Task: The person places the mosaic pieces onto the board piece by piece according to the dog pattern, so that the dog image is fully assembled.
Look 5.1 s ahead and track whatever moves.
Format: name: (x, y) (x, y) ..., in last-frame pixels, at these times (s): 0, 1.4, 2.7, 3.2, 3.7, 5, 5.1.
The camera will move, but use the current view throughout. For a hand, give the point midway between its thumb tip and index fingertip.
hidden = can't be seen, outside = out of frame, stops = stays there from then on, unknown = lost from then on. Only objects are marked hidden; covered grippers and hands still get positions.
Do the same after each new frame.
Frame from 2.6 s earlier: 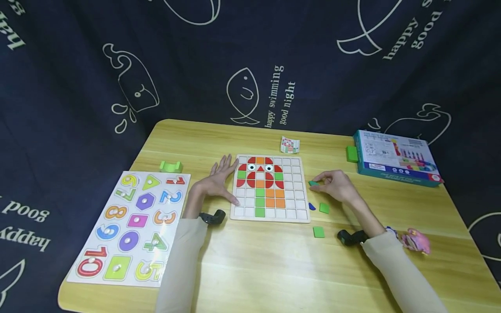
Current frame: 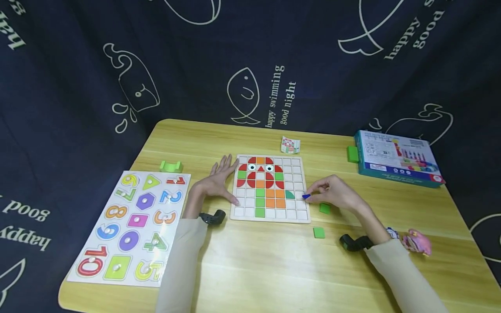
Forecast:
green square mosaic piece: (325, 208) (325, 208) (320, 206) (291, 206) stops
right hand: (311, 198) (305, 194) (325, 209) (298, 208) (297, 206) (324, 234) (325, 235)

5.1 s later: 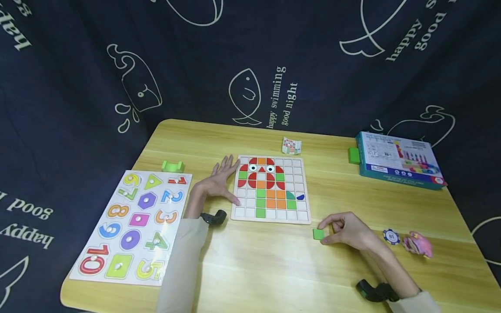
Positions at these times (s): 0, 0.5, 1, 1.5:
green square mosaic piece: (319, 234) (311, 221) (292, 213) (292, 215)
right hand: (326, 236) (317, 222) (298, 216) (297, 217)

